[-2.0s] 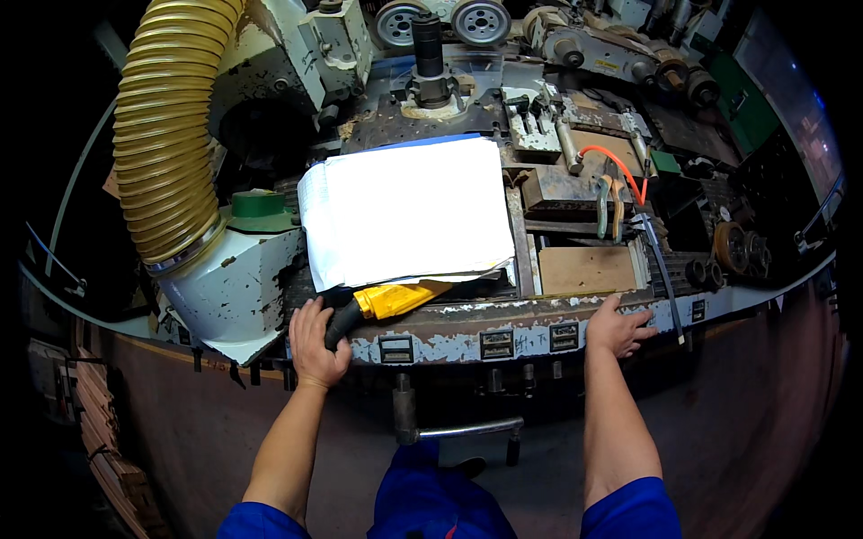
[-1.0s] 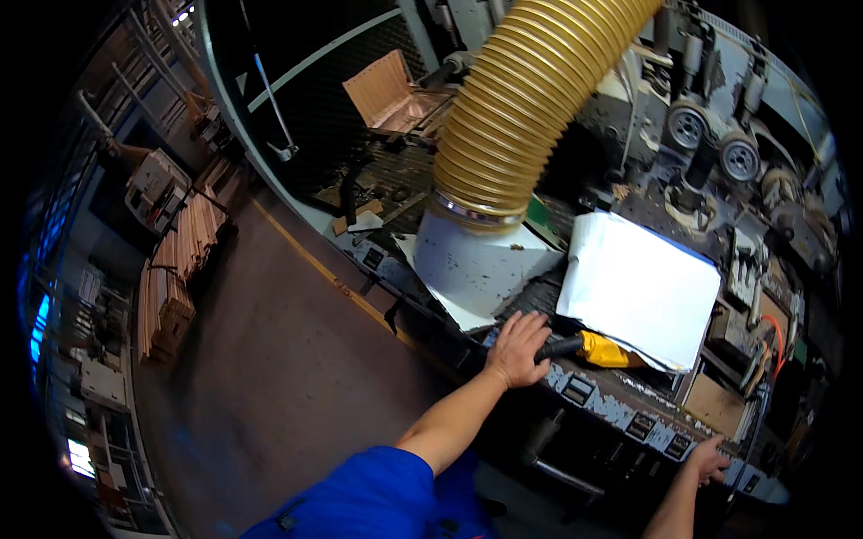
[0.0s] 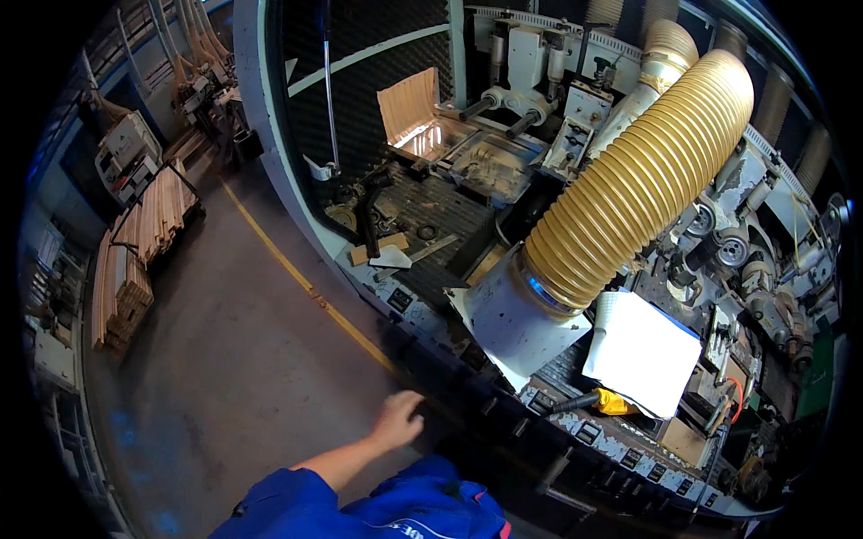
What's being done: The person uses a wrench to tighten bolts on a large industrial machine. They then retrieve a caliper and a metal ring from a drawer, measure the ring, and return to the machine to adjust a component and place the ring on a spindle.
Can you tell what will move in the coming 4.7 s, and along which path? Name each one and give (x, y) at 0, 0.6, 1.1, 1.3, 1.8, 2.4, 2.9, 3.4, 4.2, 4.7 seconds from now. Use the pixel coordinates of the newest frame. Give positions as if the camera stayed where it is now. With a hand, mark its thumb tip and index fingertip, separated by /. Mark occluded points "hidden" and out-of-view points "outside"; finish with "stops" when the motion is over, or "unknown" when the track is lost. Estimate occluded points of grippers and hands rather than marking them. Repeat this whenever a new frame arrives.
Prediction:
steel vernier caliper: (716, 462) (716, 462) (716, 462) (716, 462) (716, 462) (716, 462) (720, 450) (712, 499) (711, 537) outside
thick metal spacer ring: (426, 232) (426, 232) (426, 230) (411, 247) (371, 291) (577, 479) (652, 527) outside outside outside
left hand: (426, 418)/(426, 397) (399, 285)/(397, 266) (428, 244)/(428, 241) (420, 238)/(420, 240) (374, 293)/(385, 305) (556, 469)/(566, 472) (633, 533)/(632, 519) outside/(659, 521) outside/(663, 531) outside
right hand: (542, 474)/(550, 474) (482, 471)/(482, 476) (473, 486)/(470, 489) outside outside (680, 499)/(685, 500) (701, 468)/(708, 463) (694, 501)/(693, 498) outside/(701, 522) outside/(698, 526)

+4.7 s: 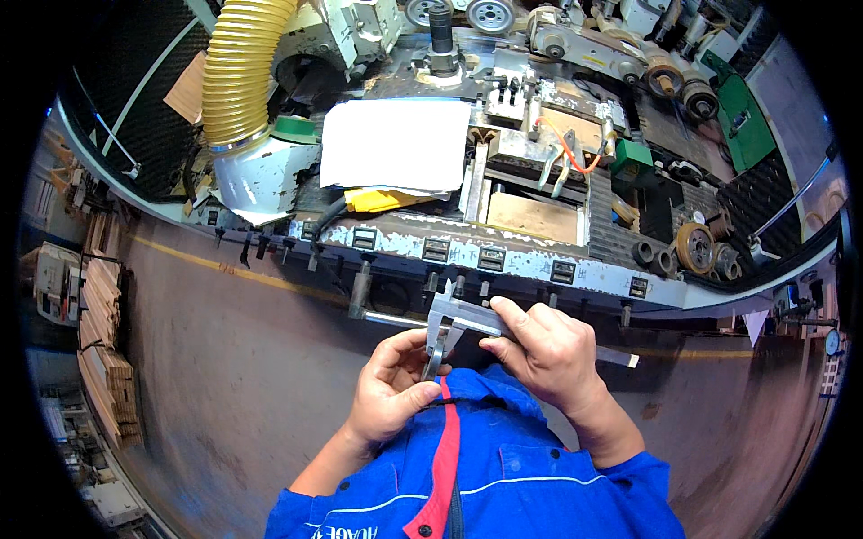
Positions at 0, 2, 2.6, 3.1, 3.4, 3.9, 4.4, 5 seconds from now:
steel vernier caliper: (492, 323) (589, 302) (569, 332) (543, 403) (562, 411) (642, 487) (690, 484) (749, 424)
thick metal spacer ring: (434, 361) (398, 370) (422, 400) (380, 429) (386, 428) (546, 436) hidden hidden
left hand: (439, 388)/(429, 329) (407, 354)/(427, 351) (412, 389)/(423, 379) (375, 404)/(385, 407) (382, 401)/(394, 401) (571, 422)/(574, 419) (702, 424)/(704, 413) (747, 335)/(752, 328)
right hand: (490, 346)/(503, 301) (574, 312)/(585, 295) (560, 343)/(569, 341) (536, 382)/(550, 375) (552, 401)/(566, 391) (624, 483)/(631, 480) (670, 487)/(672, 486) (729, 436)/(729, 437)

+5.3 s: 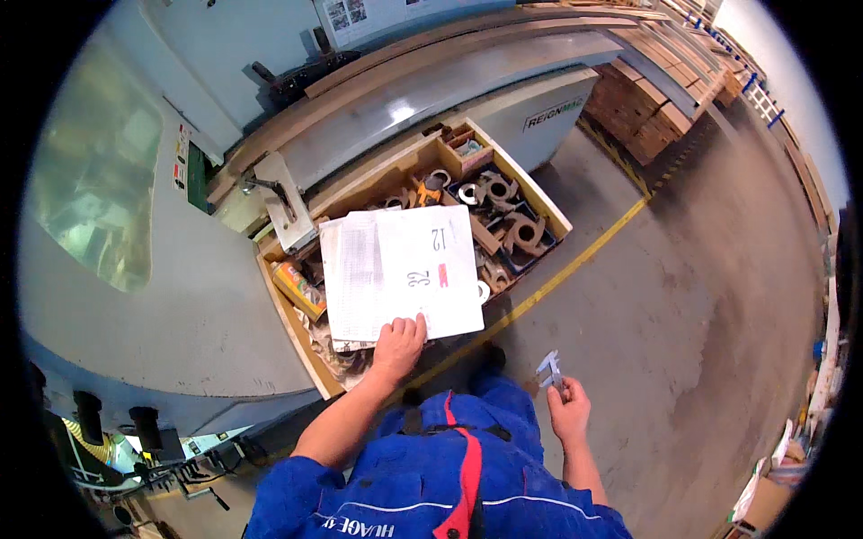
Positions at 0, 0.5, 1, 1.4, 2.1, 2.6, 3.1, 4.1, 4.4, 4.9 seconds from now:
steel vernier caliper: (553, 375) (560, 312) (540, 293) (556, 294) (584, 250) (575, 249) (573, 246) (526, 296) (482, 318) (476, 308)
white sheet marked 32 and 12: (425, 271) (312, 230) (423, 270) (424, 253) (430, 241) (419, 263) (393, 257) (342, 263) (391, 276) (408, 301)
stack of printed papers: (355, 276) (333, 265) (352, 277) (355, 262) (368, 244) (352, 268) (342, 271) (380, 248) (335, 264) (338, 269)
left hand: (414, 337)/(417, 315) (327, 331)/(318, 314) (418, 342)/(406, 311) (445, 282)/(440, 262) (474, 260)/(468, 239) (470, 315)/(467, 303) (445, 318)/(441, 309) (384, 317)/(388, 298) (402, 327)/(395, 298) (395, 338)/(359, 322)
right hand: (549, 392)/(558, 384) (558, 322)/(565, 315) (541, 305)/(548, 303) (557, 306)/(562, 304) (582, 256)/(586, 252) (574, 257)/(577, 255) (572, 253)/(576, 253) (531, 300)/(528, 289) (486, 320)/(485, 309) (475, 303)/(475, 302)

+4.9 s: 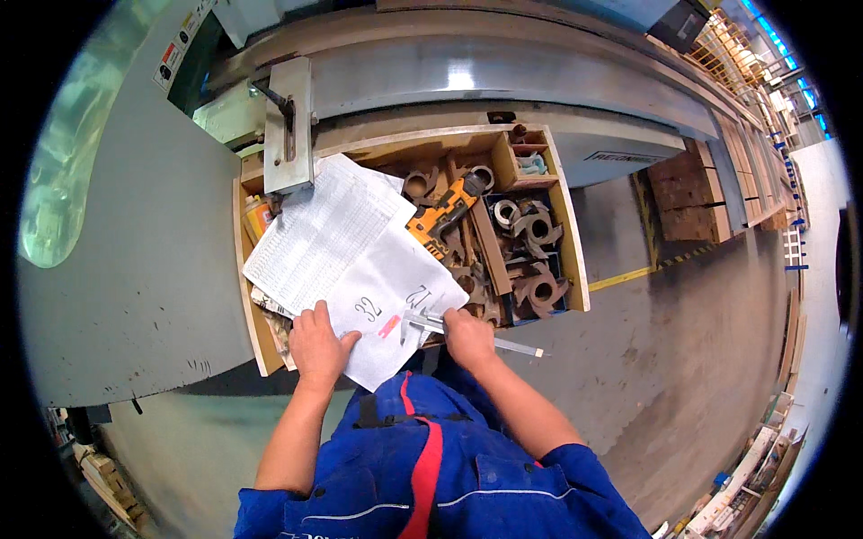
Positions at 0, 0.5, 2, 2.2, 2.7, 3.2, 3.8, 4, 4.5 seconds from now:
steel vernier caliper: (452, 330) (442, 330) (451, 329) (449, 328) (445, 338) (405, 335) (450, 327) (459, 297) (464, 286)
white sheet marked 32 and 12: (386, 305) (385, 305) (343, 251) (343, 251) (343, 251) (343, 251) (342, 249) (341, 242) (335, 231)
stack of printed papers: (321, 232) (323, 230) (273, 267) (273, 267) (273, 267) (273, 267) (271, 265) (268, 261) (262, 253)
rusty cutter head: hidden hidden (349, 340) (349, 340) (349, 340) (347, 339) (345, 337) (344, 336) (330, 326)
left hand: (356, 335)/(323, 304) (337, 334)/(302, 306) (350, 363)/(337, 347) (355, 369)/(344, 356) (373, 378)/(357, 358) (357, 350)/(345, 338) (358, 349)/(349, 333) (346, 344)/(337, 325) (331, 337)/(327, 318)
right hand: (453, 326)/(453, 323) (448, 327)/(449, 324) (455, 325)/(454, 320) (454, 324)/(451, 318) (442, 350)/(456, 337) (402, 348)/(416, 338) (443, 338)/(458, 328) (459, 312)/(467, 294) (397, 353)/(395, 345)

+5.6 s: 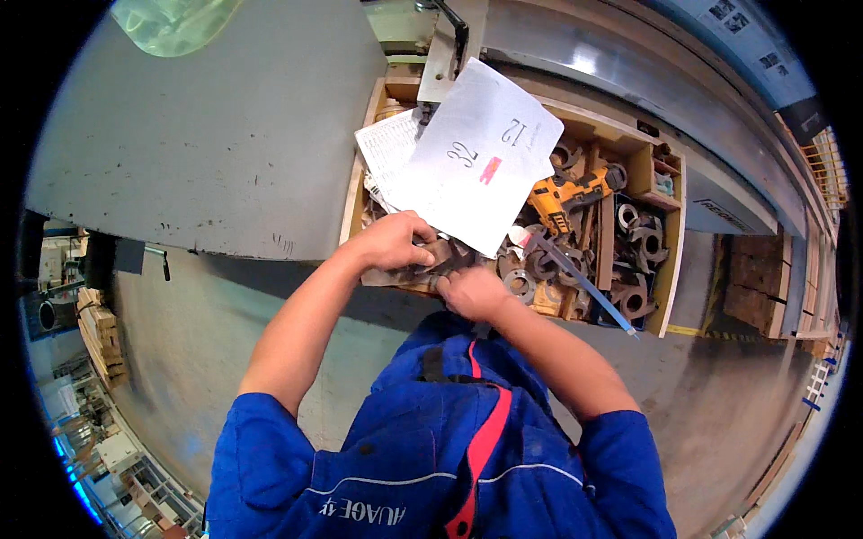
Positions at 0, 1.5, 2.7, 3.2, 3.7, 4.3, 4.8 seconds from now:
steel vernier caliper: (566, 268) (566, 268) (564, 263) (598, 336) (612, 386) (627, 400) (628, 366)
thin metal spacer ring: hidden (471, 334) (474, 340) (524, 388) (552, 440) (557, 447) (553, 418)
white sheet marked 32 and 12: (479, 158) (496, 183) stops
stack of printed papers: (391, 154) (409, 172) stops
rusty cutter head: (434, 253) (443, 271) stops
left hand: (428, 263)/(429, 241) (471, 338)/(474, 341) (463, 354)/(469, 340) (508, 407)/(515, 397) (541, 447)/(555, 440) (553, 448)/(562, 448) (547, 432)/(550, 420)
right hand: (450, 294)/(455, 288) (542, 296)/(544, 296) (573, 269)/(574, 259) (606, 377)/(624, 328) (615, 416)/(647, 368) (627, 429)/(658, 382) (630, 406)/(647, 364)

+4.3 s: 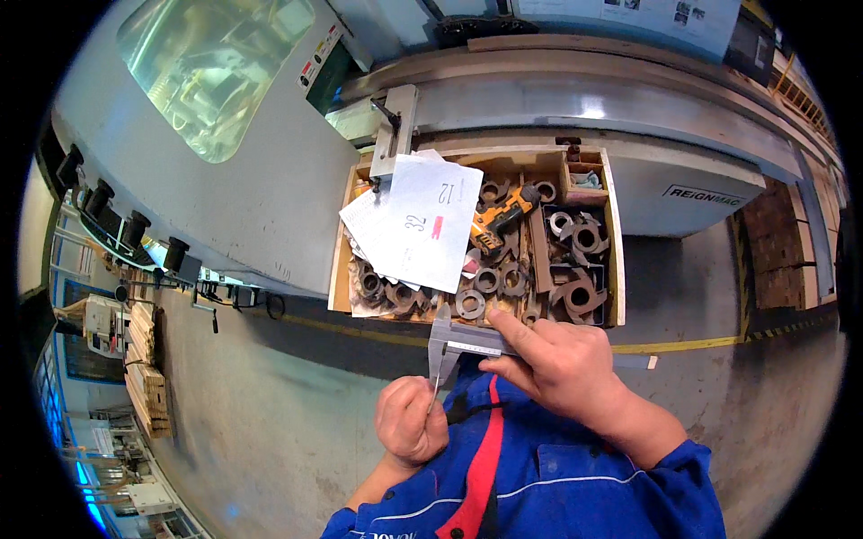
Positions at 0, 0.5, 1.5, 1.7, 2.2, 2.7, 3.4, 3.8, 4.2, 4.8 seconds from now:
steel vernier caliper: (492, 344) (498, 318) (536, 335) (557, 347) (551, 352) (542, 367) (531, 365) (533, 356) (516, 346) (526, 354)
thin metal spacer ring: (436, 391) (437, 368) (427, 397) (420, 391) hidden hidden hidden hidden hidden hidden
white sheet marked 32 and 12: (426, 222) (426, 222) (426, 222) (426, 222) (426, 215) (393, 200) (399, 201) (371, 197) (421, 227) (401, 203)
stack of printed papers: (368, 226) (368, 226) (368, 226) (368, 226) (368, 226) (368, 226) (451, 201) (421, 213) (421, 213) (452, 192)
left hand: (439, 397)/(433, 386) (433, 381)/(433, 369) (416, 370)/(432, 367) (417, 365)/(427, 370) (470, 282)/(447, 244) (402, 234)/(393, 216) (421, 235)/(414, 206) (372, 218)/(366, 202) (454, 254)/(426, 209) (434, 242)/(423, 199)
right hand: (491, 369)/(501, 314) (495, 349)/(508, 310) (524, 352)/(533, 345) (547, 359)/(562, 361) (540, 361)/(555, 369) (530, 371)/(540, 381) (520, 367)/(529, 376) (520, 357)/(528, 362) (501, 347)/(512, 353) (516, 355)/(525, 365)

